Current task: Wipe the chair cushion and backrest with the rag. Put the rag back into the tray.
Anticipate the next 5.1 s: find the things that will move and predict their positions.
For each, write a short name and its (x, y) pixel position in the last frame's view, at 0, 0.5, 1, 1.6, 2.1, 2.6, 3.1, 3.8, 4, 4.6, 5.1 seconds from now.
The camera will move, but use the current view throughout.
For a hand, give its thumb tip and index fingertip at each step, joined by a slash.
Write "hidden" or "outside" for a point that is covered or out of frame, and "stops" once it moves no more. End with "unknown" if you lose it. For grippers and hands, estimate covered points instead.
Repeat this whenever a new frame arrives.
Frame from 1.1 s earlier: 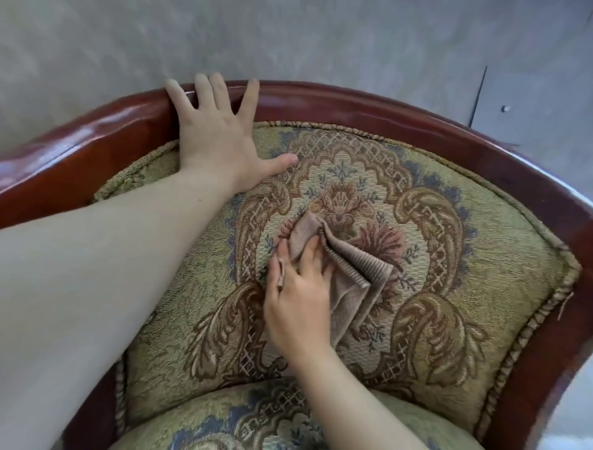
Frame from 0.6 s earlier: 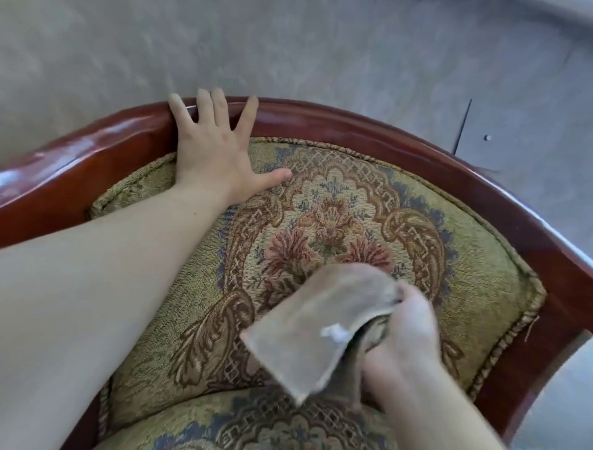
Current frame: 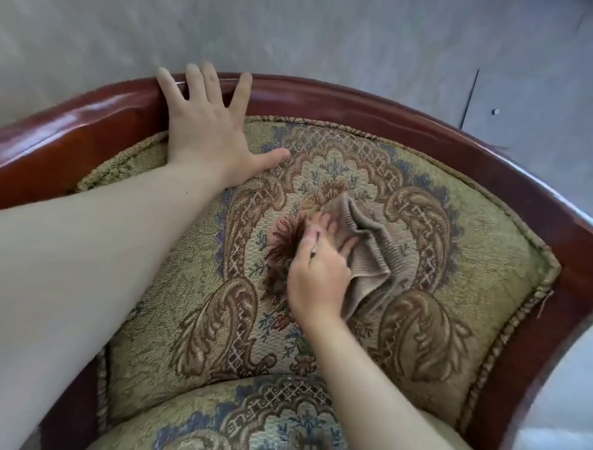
brown ribbed rag: (361, 255) (339, 292) (405, 203) (305, 275) (475, 226) (339, 264) (288, 286) outside hidden hidden hidden
left hand: (294, 148)/(245, 64) (294, 148)/(246, 67) (293, 146)/(243, 65) (294, 147)/(244, 68) (293, 143)/(242, 64) (292, 145)/(241, 65) (287, 147)/(242, 66) outside/(368, 14) unknown
right hand: (321, 229)/(330, 211) (367, 245)/(335, 256) (423, 201)/(386, 199) (279, 240)/(257, 234) (504, 185)/(452, 174) (283, 236)/(284, 214) (340, 213)/(304, 230) outside unknown

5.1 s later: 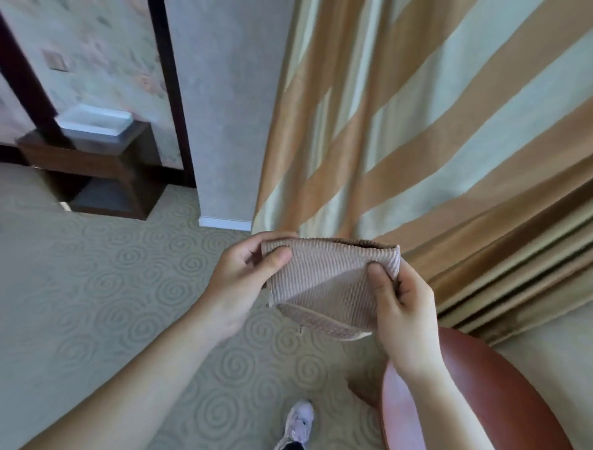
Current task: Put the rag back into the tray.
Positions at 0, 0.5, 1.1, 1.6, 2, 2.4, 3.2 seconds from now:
brown ribbed rag: (329, 286) (225, 138) (102, 108) (72, 74) (63, 63) (82, 94) (110, 118)
left hand: (295, 252)/(298, 239) (196, 115)/(195, 112) (83, 101)/(97, 118) (58, 76)/(47, 60) (55, 70)/(54, 59) (75, 94)/(83, 90) (107, 124)/(106, 116)
right hand: (376, 265)/(369, 282) (251, 132)/(251, 137) (114, 81)/(111, 83) (95, 78)/(82, 65) (79, 63)/(67, 52) (91, 91)/(91, 89) (107, 118)/(118, 118)

